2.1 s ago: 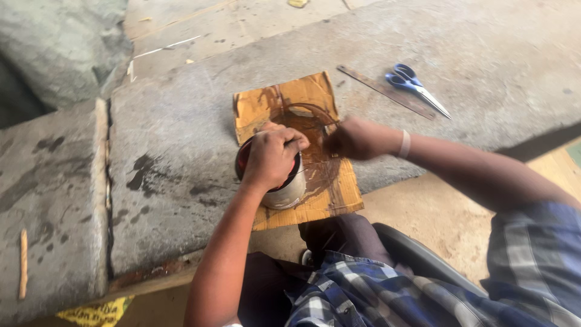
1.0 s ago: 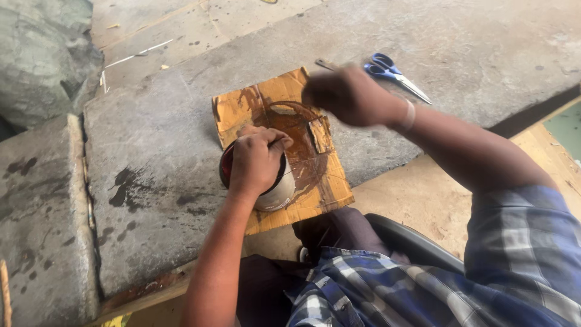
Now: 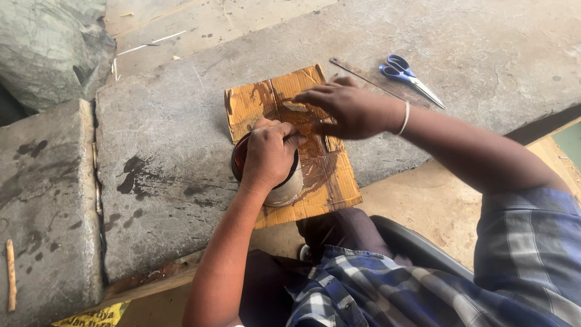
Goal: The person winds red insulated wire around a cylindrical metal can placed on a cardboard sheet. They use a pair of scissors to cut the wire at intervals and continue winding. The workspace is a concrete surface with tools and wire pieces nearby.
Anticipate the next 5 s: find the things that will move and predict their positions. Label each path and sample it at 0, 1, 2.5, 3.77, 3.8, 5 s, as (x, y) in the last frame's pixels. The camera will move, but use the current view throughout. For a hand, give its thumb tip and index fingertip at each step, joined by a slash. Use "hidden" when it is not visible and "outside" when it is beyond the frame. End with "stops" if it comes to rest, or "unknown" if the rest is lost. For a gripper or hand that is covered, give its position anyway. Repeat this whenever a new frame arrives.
left hand: (304, 136)/(295, 135) (304, 131)/(301, 134) (304, 121)/(306, 130) (276, 122)/(279, 116) stops
right hand: (314, 127)/(294, 95) (322, 137)/(322, 139) (470, 77)/(469, 75) (303, 119)/(301, 119) (303, 117)/(302, 117) (292, 127)/(291, 124)

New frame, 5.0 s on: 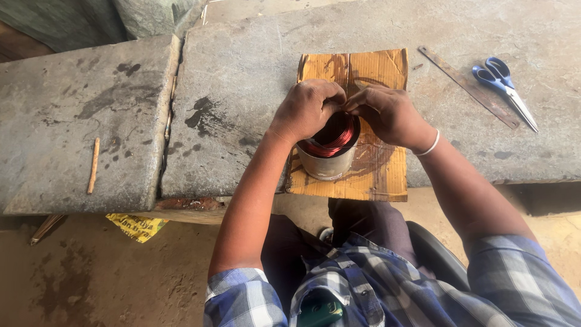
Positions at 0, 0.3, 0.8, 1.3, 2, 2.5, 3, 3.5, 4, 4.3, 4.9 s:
thin copper wire strand: hidden hidden (411, 146) (412, 147) (433, 127) (438, 99) (444, 67) (418, 97) (451, 86) (450, 96) (458, 86)
left hand: (341, 103)/(341, 98) (345, 99)/(341, 96) (347, 103)/(342, 97) (361, 150)/(364, 95) (359, 138)/(360, 119) (362, 131)/(357, 127) (364, 121)/(366, 100) (358, 127)/(360, 122) (364, 128)/(362, 126) (359, 131)/(358, 128) (366, 131)/(369, 121)
right hand: (352, 110)/(352, 107) (352, 108)/(350, 103) (367, 115)/(369, 112) (371, 119)/(372, 118) (371, 132)/(368, 126) (374, 122)/(374, 117) (379, 108)/(378, 107) (376, 117)/(375, 116) outside/(577, 44) outside (546, 96)/(550, 94)

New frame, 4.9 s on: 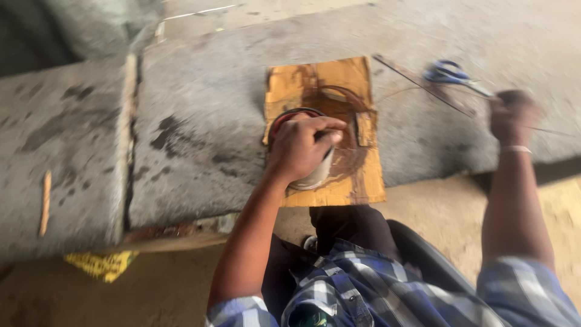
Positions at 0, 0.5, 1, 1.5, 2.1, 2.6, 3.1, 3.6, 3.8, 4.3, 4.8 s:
blue-handled scissors: (461, 80) (488, 139) (410, 138) (388, 124) (385, 142) (372, 158) (400, 128) (413, 119) (429, 126) (357, 171) (397, 198)
left hand: (338, 136)/(339, 126) (341, 147)/(340, 127) (343, 144)/(343, 139) (340, 150)/(341, 145) (344, 153)/(342, 148) (344, 153)/(341, 151) (353, 161)/(347, 151) (353, 157)/(349, 149) (348, 157)/(348, 152) (341, 151)/(340, 145) (346, 154)/(343, 150)
right hand: (490, 90)/(493, 89) (489, 102)/(480, 99) (377, 140)/(378, 134) (344, 156)/(355, 144) (337, 163)/(351, 151) (338, 159)/(349, 155) (348, 164)/(359, 146) (363, 162)/(373, 148) (372, 177)/(380, 155) (344, 162)/(356, 156) (380, 173)/(382, 170)

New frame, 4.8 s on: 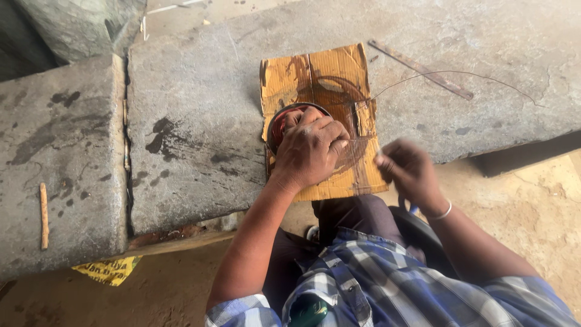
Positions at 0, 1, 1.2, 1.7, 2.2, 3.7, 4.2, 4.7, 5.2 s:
blue-handled scissors: (401, 186) (371, 185) (382, 184) (394, 128) (412, 124) (368, 157) (401, 129) (396, 124) (419, 141)
right hand: (379, 160)/(380, 157) (370, 157)/(367, 137) (369, 160)/(364, 139) (366, 152)/(358, 136) (369, 156)/(364, 146) (352, 148)/(359, 143) (369, 147)/(363, 131) (368, 149)/(362, 139) (397, 146)/(392, 135)

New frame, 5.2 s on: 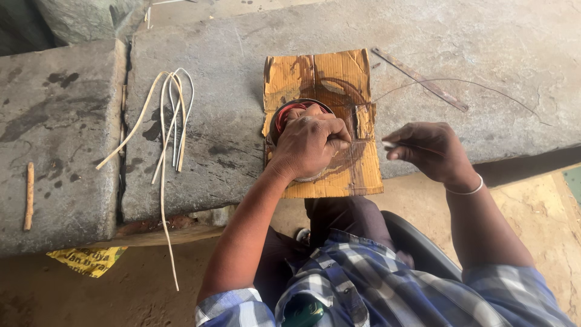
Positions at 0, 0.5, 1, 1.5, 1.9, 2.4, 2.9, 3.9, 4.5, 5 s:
blue-handled scissors: (413, 150) (343, 181) (383, 158) (388, 174) (383, 136) (375, 139) (392, 144) (362, 142) (387, 157) (369, 158)
metal cylinder with red wire coil: (302, 141) (297, 143) (296, 144) (295, 144) (299, 141) (299, 141) (300, 141) (296, 140) (294, 142) (272, 147)
thin copper wire strand: (451, 79) (451, 79) (451, 79) (451, 79) (451, 79) (451, 79) (451, 79) (406, 118) (412, 124) (408, 129)
left hand: (348, 145)/(341, 145) (342, 148)/(334, 145) (338, 152)/(335, 150) (338, 152)/(335, 149) (341, 146)/(340, 141) (342, 144)/(341, 144) (341, 157)/(349, 99) (336, 131)/(335, 121) (333, 128)/(331, 124) (300, 134)/(298, 130)
right hand: (391, 153)/(388, 142) (343, 149)/(351, 144) (347, 164)/(357, 152) (356, 170)/(367, 163) (350, 160)/(346, 142) (352, 159)/(351, 145) (368, 129)/(367, 111) (353, 125)/(349, 120) (356, 142)/(348, 122) (318, 156)/(311, 150)

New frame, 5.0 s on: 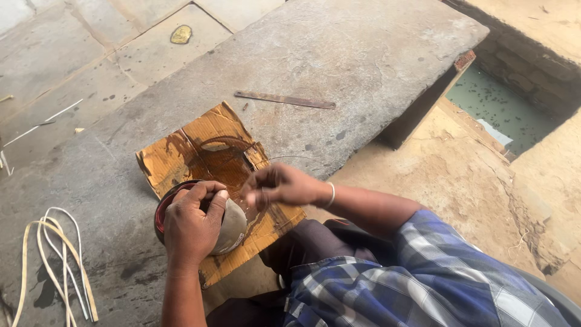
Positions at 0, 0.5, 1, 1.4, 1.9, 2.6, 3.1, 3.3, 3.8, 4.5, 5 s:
blue-handled scissors: (298, 175) (285, 185) (255, 157) (255, 156) (258, 141) (296, 129) (299, 134) (284, 146) (280, 161) (291, 188) (293, 194)
metal cylinder with red wire coil: (204, 219) (208, 215) (209, 218) (209, 220) (215, 217) (225, 207) (226, 202) (223, 204) (222, 205) (227, 199) (227, 202)
thin copper wire strand: (286, 157) (271, 171) hidden hidden hidden (265, 195) (261, 183) (282, 178) (279, 185) (276, 194) (284, 211)
left hand: (224, 192)/(220, 188) (231, 188)/(227, 186) (236, 194)/(232, 191) (235, 197)/(228, 191) (245, 191)/(241, 187) (257, 178)/(259, 173) (257, 170)/(260, 170) (246, 174)/(251, 167) (248, 170)/(245, 167) (259, 162)/(253, 164) (257, 166)/(255, 168)
right hand: (252, 201)/(244, 199) (270, 170)/(253, 172) (246, 184)/(237, 174) (248, 196)/(237, 188) (255, 190)/(246, 181) (283, 186)/(281, 174) (283, 186)/(279, 171) (264, 177)/(260, 167) (254, 179)/(261, 170) (275, 167)/(259, 159) (280, 167)/(267, 159)

